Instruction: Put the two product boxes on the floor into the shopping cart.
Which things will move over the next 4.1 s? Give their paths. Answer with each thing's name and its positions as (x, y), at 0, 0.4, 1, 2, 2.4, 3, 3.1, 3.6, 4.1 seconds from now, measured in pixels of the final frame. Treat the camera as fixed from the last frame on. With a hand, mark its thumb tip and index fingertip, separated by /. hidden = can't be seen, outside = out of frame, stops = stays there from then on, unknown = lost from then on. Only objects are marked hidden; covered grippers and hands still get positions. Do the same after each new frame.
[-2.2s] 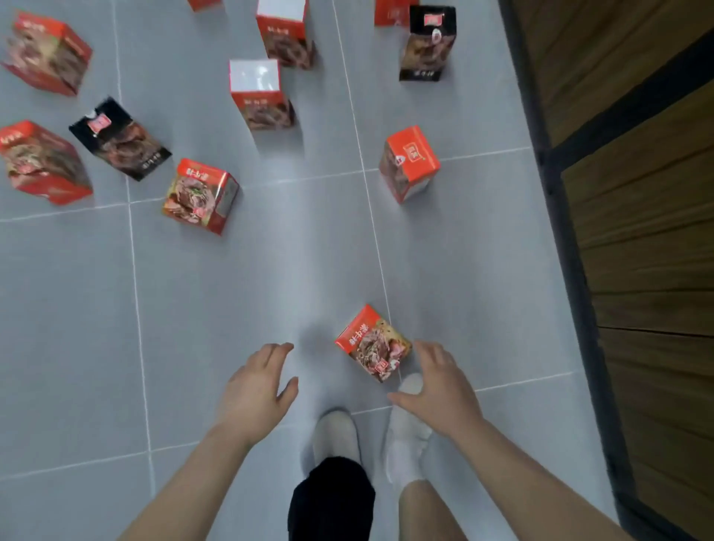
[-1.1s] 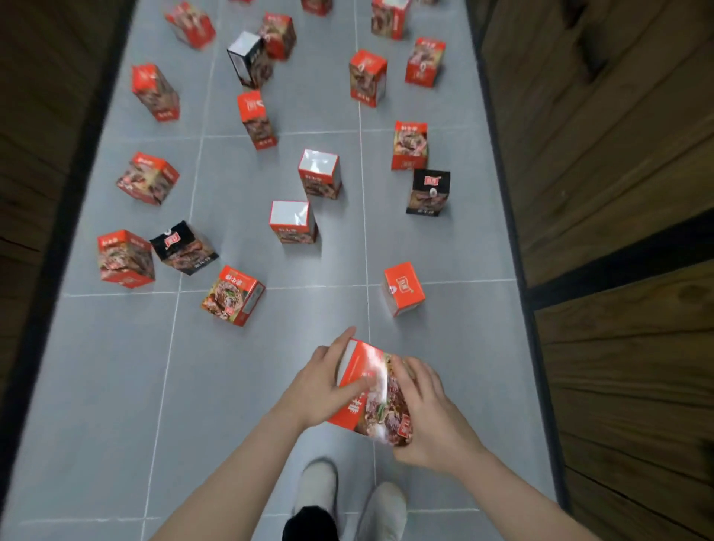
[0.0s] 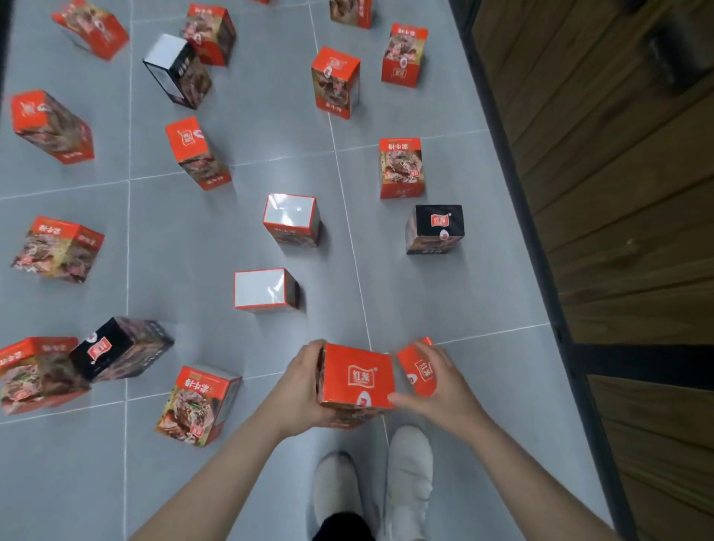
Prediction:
red product box: (355, 385) (352, 358) outside hidden hidden hidden hidden hidden hidden
red product box: (418, 366) (415, 357) (367, 233) hidden hidden hidden hidden hidden hidden
left hand: (358, 415)/(336, 348) (355, 378)/(333, 337) (85, 362)/(31, 215) unknown
right hand: (387, 401)/(411, 343) (406, 377)/(431, 335) (368, 269)/(381, 144) unknown

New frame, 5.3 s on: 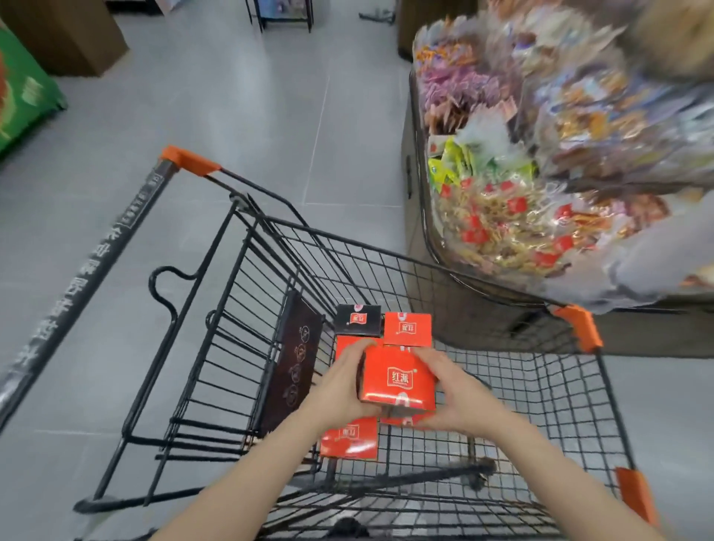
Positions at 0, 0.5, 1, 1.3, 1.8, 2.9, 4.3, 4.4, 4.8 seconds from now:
red product box: (397, 382) (448, 447) (401, 450) (402, 451) (415, 438) stops
left hand: (387, 412)/(378, 341) (354, 453)/(365, 385) (343, 451)/(364, 400) (346, 450)/(365, 399) (479, 401)/(486, 360) outside outside outside outside
right hand: (407, 427)/(408, 345) (465, 482)/(459, 414) (423, 467)/(414, 414) (431, 470)/(410, 413) (541, 442)/(547, 407) outside unknown

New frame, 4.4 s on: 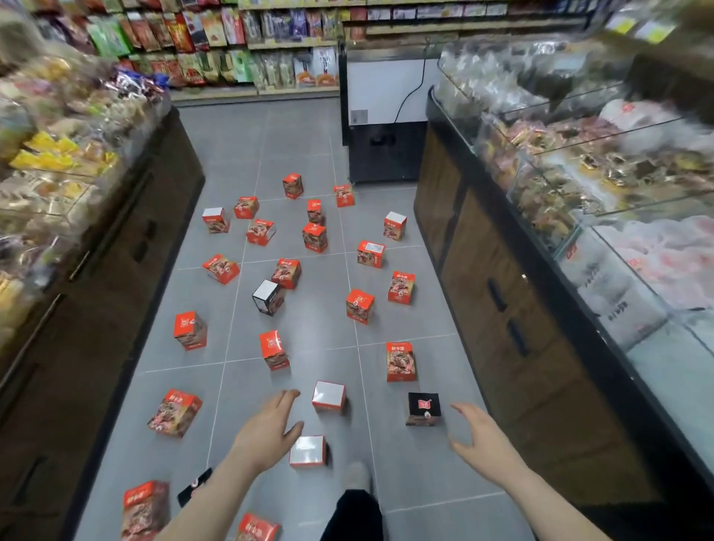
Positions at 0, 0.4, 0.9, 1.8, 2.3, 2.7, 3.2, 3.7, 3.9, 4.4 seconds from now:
red box with barcode label: (329, 397) (329, 397) (329, 398) (307, 314) (221, 337) outside hidden hidden hidden hidden
black product box: (423, 408) (423, 408) (415, 411) (383, 307) (312, 302) (193, 439) outside hidden hidden hidden
left hand: (301, 419)/(298, 390) (343, 366)/(339, 357) (334, 426)/(337, 390) (312, 325)/(293, 295) (236, 358)/(186, 329) outside unknown
right hand: (451, 441)/(452, 407) (427, 397)/(435, 368) (424, 418)/(419, 388) (395, 311)/(386, 283) (325, 302)/(298, 273) (204, 442)/(150, 409) unknown

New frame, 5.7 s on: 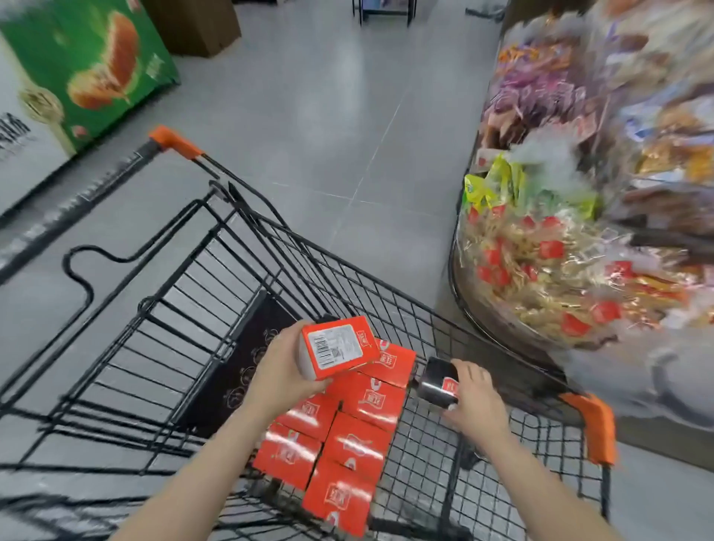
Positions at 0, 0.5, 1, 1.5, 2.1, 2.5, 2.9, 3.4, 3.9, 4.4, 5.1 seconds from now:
red box with barcode label: (338, 348) (331, 355) (386, 382) (416, 434) (440, 457) (419, 419) (421, 417) (422, 433) hidden hidden hidden
left hand: (333, 383)/(317, 329) (327, 385)/(317, 338) (360, 413)/(372, 336) (392, 447)/(436, 351) (373, 437)/(397, 370) (347, 428)/(375, 389) (348, 431)/(375, 387) (411, 394)/(432, 359) outside unknown
right hand: (444, 413)/(453, 362) (426, 406)/(441, 361) (400, 426)/(441, 343) (434, 462)/(462, 354) (443, 494)/(467, 420) (426, 441)/(435, 392) (428, 450)/(433, 399) (476, 460)/(507, 414) outside unknown

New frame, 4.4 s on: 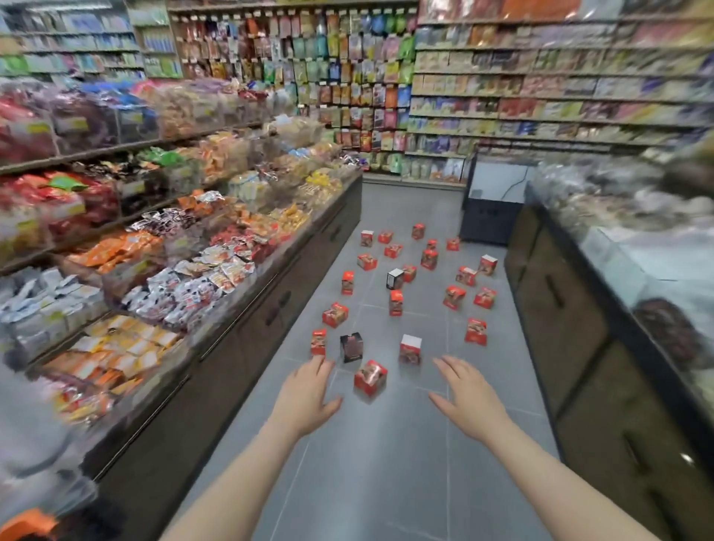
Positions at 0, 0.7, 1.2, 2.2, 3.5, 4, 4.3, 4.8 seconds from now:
red box with white bottom: (411, 349) (411, 349) (411, 349) (411, 349) (403, 291) (396, 251) (384, 242) (348, 299)
red box with food picture: (370, 378) (370, 378) (370, 378) (370, 378) (374, 301) (374, 246) (373, 249) (373, 319)
left hand: (342, 398)/(334, 365) (396, 292)/(393, 274) (408, 263)/(404, 250) (391, 284)/(380, 280) (383, 310)/(370, 299) (382, 261)/(361, 246) (378, 266)/(350, 249) (371, 339)/(326, 330)
right hand: (429, 389)/(436, 357) (464, 300)/(475, 287) (457, 269)/(464, 261) (428, 268)/(427, 269) (405, 285)/(400, 280) (404, 247)/(390, 236) (393, 236)/(373, 229) (360, 293)/(328, 274)

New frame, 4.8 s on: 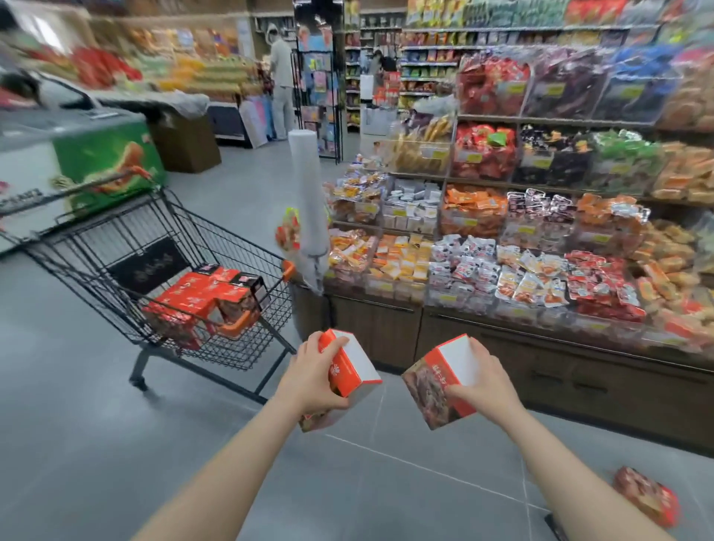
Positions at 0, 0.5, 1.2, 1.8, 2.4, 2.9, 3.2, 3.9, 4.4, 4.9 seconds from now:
red box with white bottom: (442, 382) (286, 318) (244, 246) (228, 239) (207, 233) (201, 224) (202, 243) (211, 293) stops
red box with food picture: (341, 376) (194, 337) (177, 237) (162, 221) (129, 207) (129, 207) (129, 207) (172, 254) (174, 227) (178, 194)
left hand: (351, 402)/(344, 338) (216, 365)/(201, 315) (194, 264)/(175, 235) (190, 257)/(192, 243) (195, 245)/(211, 242) (200, 236)/(220, 217) (197, 254)/(220, 234) (173, 293)/(185, 266) (180, 277)/(200, 249) (202, 239)/(217, 247)
right hand: (443, 390)/(467, 340) (285, 323)/(302, 281) (245, 248)/(250, 228) (226, 241)/(251, 230) (205, 232)/(233, 223) (203, 220)/(240, 211) (205, 252)/(226, 236) (212, 310)/(228, 290) (206, 260)/(229, 266) (218, 236)/(244, 234)

